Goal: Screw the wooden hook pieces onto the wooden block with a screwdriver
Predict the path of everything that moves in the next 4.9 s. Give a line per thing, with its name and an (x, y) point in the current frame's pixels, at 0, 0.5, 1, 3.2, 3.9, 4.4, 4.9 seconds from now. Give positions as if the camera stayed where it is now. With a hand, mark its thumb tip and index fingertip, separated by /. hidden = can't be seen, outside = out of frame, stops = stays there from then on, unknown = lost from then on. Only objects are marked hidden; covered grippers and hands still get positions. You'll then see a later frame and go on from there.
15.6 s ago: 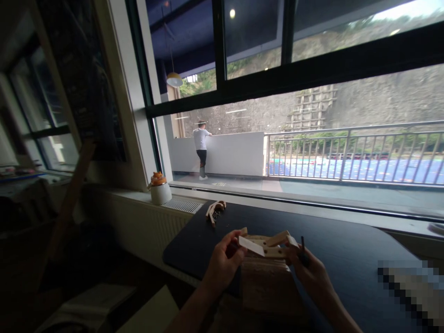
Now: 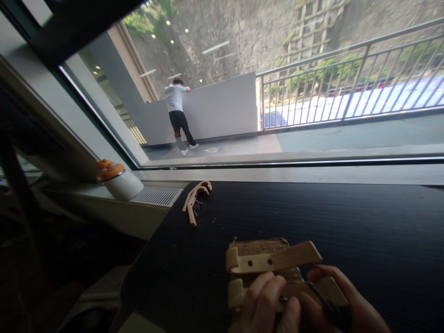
curved wooden hook piece with holes: hidden (288, 294) (289, 296) (293, 291) (293, 295) (295, 288) (294, 286)
black screwdriver: hidden hidden (328, 307) (327, 306) (352, 314) (362, 284) (356, 273)

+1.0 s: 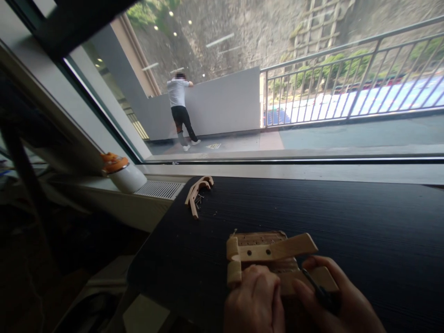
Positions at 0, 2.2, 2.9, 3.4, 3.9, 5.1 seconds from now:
curved wooden hook piece with holes: (284, 280) (288, 277) (288, 280) (290, 272) (289, 270) (286, 286)
black screwdriver: (320, 291) (319, 290) (342, 297) (352, 269) (347, 259) (340, 299)
left hand: (266, 283)/(283, 284) (278, 278)/(274, 281) (277, 278)/(275, 284) (279, 273)/(270, 279) (268, 284)/(275, 279) (271, 294)/(278, 284)
right hand: (297, 282)/(300, 268) (299, 280)/(300, 266) (308, 281)/(296, 271) (312, 264)/(303, 253) (309, 256)/(302, 250) (306, 287)/(304, 271)

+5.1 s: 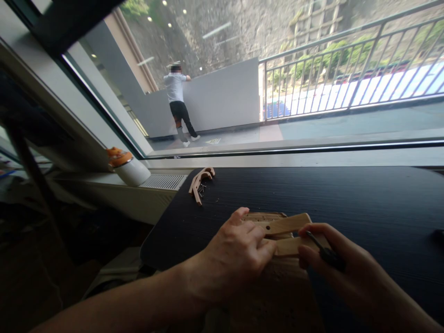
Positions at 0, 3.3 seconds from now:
left hand: (268, 252)/(275, 246) (269, 234)/(267, 239)

